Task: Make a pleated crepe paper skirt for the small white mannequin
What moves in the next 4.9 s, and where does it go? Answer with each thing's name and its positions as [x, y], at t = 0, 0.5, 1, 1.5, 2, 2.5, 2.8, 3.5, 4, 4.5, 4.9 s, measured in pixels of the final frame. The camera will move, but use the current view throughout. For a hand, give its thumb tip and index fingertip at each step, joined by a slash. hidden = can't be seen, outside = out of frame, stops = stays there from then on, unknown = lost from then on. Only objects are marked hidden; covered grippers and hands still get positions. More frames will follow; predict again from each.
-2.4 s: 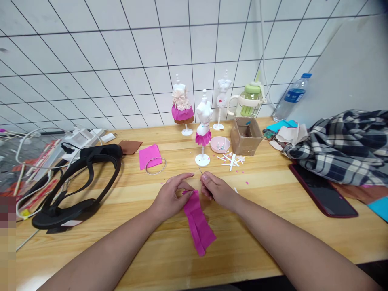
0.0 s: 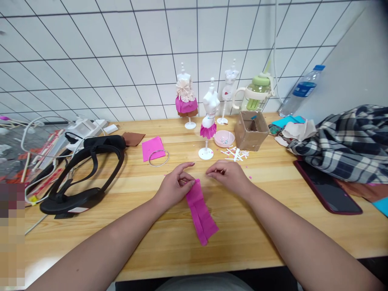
right hand: [209, 173]/[206, 174] [201, 181]/[199, 179] [202, 181]/[198, 171] [201, 182]/[197, 171] [203, 182]/[200, 182] [206, 179]/[204, 180] [208, 179]/[202, 176] [206, 181]/[201, 179] [207, 180]/[201, 180] [206, 181]/[201, 185] [204, 179]/[201, 180]

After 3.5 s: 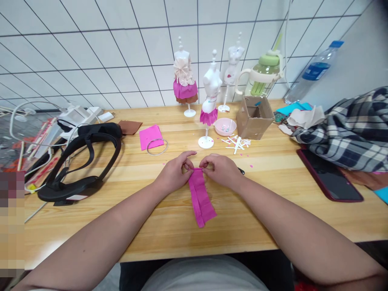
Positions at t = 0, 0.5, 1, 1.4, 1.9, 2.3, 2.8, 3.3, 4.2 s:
long magenta crepe paper strip: [201, 197] [202, 198] [202, 200] [202, 198] [205, 176] [200, 157] [198, 159] [197, 160] [200, 159]
left hand: [191, 171]/[196, 154] [189, 172]/[197, 158] [189, 173]/[198, 159] [190, 171]/[195, 157] [183, 157]/[180, 145] [183, 158]/[178, 142] [199, 180]/[203, 163] [197, 179]/[201, 158] [199, 179]/[202, 164]
right hand: [205, 170]/[201, 168] [206, 169]/[200, 169] [206, 170]/[200, 173] [203, 168]/[201, 169] [212, 155]/[215, 154] [205, 166]/[201, 164] [210, 174]/[206, 176] stops

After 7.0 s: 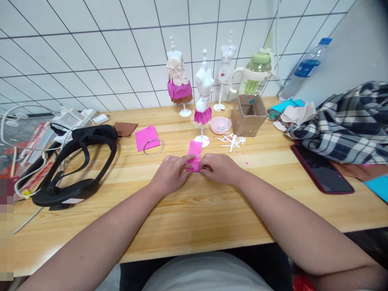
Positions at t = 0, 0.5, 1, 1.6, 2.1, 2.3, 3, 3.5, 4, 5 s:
long magenta crepe paper strip: [194, 156] [196, 163] [200, 198] [199, 195] [199, 197] stops
black thread snips: [238, 168] [238, 168] [238, 168] [238, 168] [238, 168] [232, 165] [213, 155] [203, 167] [205, 166] [216, 158]
left hand: [191, 172]/[195, 156] [185, 162]/[180, 143] [193, 169]/[187, 147] [189, 170]/[191, 149] [192, 171]/[196, 154] [190, 169]/[193, 152] [189, 171]/[189, 152] [188, 174]/[192, 154] [190, 174]/[194, 156] [189, 174]/[191, 153]
right hand: [203, 170]/[201, 170] [207, 167]/[206, 168] [202, 170]/[200, 172] [201, 170]/[199, 169] [199, 172]/[199, 174] [205, 166]/[205, 164] [210, 159]/[209, 155] [196, 159]/[197, 161] [197, 158]/[198, 162] [214, 161]/[215, 158]

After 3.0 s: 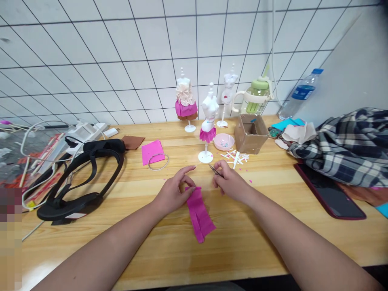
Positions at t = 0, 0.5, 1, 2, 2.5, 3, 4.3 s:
black thread snips: [218, 172] [209, 185] [210, 185] [221, 175] [217, 177] [228, 174] [228, 174]
right hand: [214, 176]/[214, 172] [202, 176]/[202, 178] [202, 175]/[203, 178] [219, 178]/[219, 175] [216, 178]/[214, 177] [218, 169]/[217, 172] [203, 178]/[203, 178]

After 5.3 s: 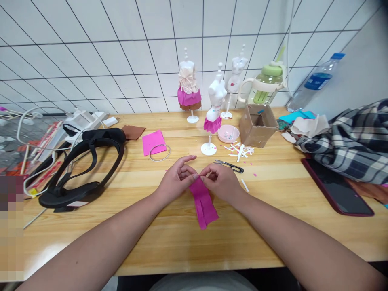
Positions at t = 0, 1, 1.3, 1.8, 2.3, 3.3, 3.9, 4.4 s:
long magenta crepe paper strip: [204, 202] [204, 203] [204, 202] [207, 202] [207, 203] [210, 206] [219, 155] [201, 170]
left hand: [200, 177]/[195, 158] [199, 181]/[199, 161] [196, 178]/[198, 161] [195, 180]/[200, 164] [194, 179]/[202, 169] [194, 181]/[198, 170] [184, 163]/[182, 152] [200, 188]/[199, 165]
right hand: [202, 178]/[201, 179] [205, 177]/[202, 178] [206, 175]/[202, 176] [207, 177]/[204, 176] [209, 177]/[205, 178] [210, 179]/[208, 180] [229, 151]/[228, 150] [209, 178]/[205, 180]

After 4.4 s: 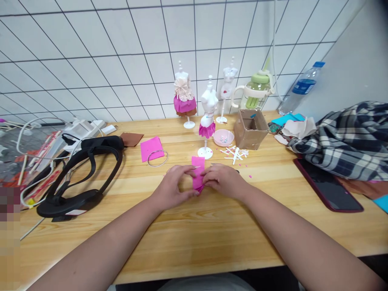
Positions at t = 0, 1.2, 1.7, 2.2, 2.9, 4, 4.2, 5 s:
black thread snips: [236, 171] [236, 171] [236, 171] [236, 171] hidden hidden hidden [224, 169]
left hand: [197, 192]/[195, 169] [197, 187]/[202, 173] [196, 184]/[200, 170] [195, 181]/[198, 166] [196, 181]/[197, 160] [195, 179]/[193, 159] [195, 180]/[192, 159] [195, 183]/[193, 161]
right hand: [206, 182]/[202, 183] [208, 184]/[204, 185] [209, 181]/[209, 184] [209, 181]/[210, 184] [212, 181]/[206, 183] [208, 179]/[203, 177] [208, 180]/[204, 181] [222, 169]/[228, 166]

